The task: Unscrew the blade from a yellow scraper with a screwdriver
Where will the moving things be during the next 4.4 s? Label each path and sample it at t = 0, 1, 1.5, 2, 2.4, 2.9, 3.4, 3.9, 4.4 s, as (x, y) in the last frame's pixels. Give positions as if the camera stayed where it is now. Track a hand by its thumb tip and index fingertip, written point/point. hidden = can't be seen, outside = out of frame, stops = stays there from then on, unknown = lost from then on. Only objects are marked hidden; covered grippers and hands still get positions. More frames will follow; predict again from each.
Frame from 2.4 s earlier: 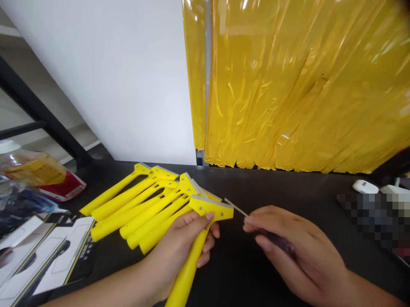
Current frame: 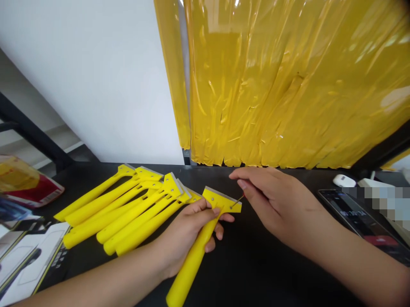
yellow scraper: (200, 243) (199, 246) (200, 246) (200, 247) (200, 247) (200, 247) (199, 248) (199, 249) (200, 254)
small dark-handled screwdriver: (244, 195) (244, 196) (243, 196) (243, 195) (245, 197) (252, 191) (238, 193) (240, 190) (235, 202)
metal scraper blade: (223, 194) (224, 197) (224, 197) (224, 196) (224, 197) (224, 197) (224, 198) (227, 200) (230, 203)
yellow blade clamp plate: (221, 202) (223, 205) (223, 204) (223, 204) (223, 204) (224, 205) (223, 206) (225, 208) (229, 211)
left hand: (223, 208)/(221, 211) (223, 208)/(229, 217) (223, 208)/(228, 216) (223, 208)/(227, 215) (223, 208)/(227, 214) (223, 209)/(228, 215) (226, 210)/(228, 218) (228, 212)/(230, 220) (233, 216)/(231, 227)
right hand: (244, 186)/(232, 181) (245, 191)/(236, 186) (245, 191)/(235, 185) (245, 192)/(233, 181) (245, 190)/(240, 186) (256, 192)/(244, 187) (240, 198)/(231, 198) (243, 191)/(235, 186) (242, 200)/(226, 196)

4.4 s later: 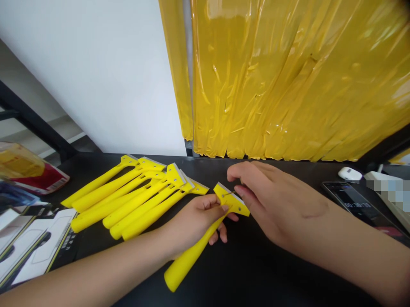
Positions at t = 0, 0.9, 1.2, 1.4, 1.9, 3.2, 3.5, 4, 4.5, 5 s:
yellow scraper: (202, 240) (202, 239) (202, 238) (202, 237) (202, 238) (194, 221) (193, 221) (197, 228) (194, 213) (194, 214)
metal scraper blade: (232, 193) (232, 193) (229, 190) (233, 193) (232, 193) (223, 176) (245, 169) (254, 171) (265, 174) (276, 177)
yellow blade clamp plate: (231, 200) (231, 200) (230, 198) (231, 200) (231, 200) (218, 183) (218, 182) (222, 191) (226, 205) (223, 202)
left hand: (235, 205)/(233, 215) (232, 203)/(233, 215) (233, 204)/(232, 214) (233, 204)/(232, 215) (233, 204)/(232, 216) (216, 186)/(216, 196) (216, 186)/(216, 197) (220, 192)/(224, 205) (214, 217)/(227, 205) (211, 216)/(221, 200)
right hand: (245, 188)/(229, 184) (239, 182)/(231, 178) (242, 184)/(231, 176) (237, 180)/(234, 176) (238, 181)/(232, 176) (241, 178)/(243, 183) (260, 171)/(263, 178) (236, 189)/(241, 191) (238, 183)/(244, 190) (226, 207)/(234, 212)

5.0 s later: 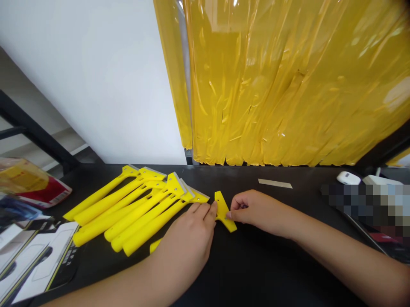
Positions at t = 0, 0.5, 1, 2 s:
yellow scraper: (195, 223) (206, 226) (205, 222) (206, 221)
yellow blade clamp plate: (224, 211) (226, 212) (227, 210) (273, 182)
left hand: (213, 226)/(222, 208) (215, 226)/(221, 199) (222, 225)/(219, 223) (220, 223)/(218, 221)
right hand: (227, 216)/(235, 220) (224, 221)/(238, 223) (225, 209)/(238, 214) (269, 176)/(271, 175)

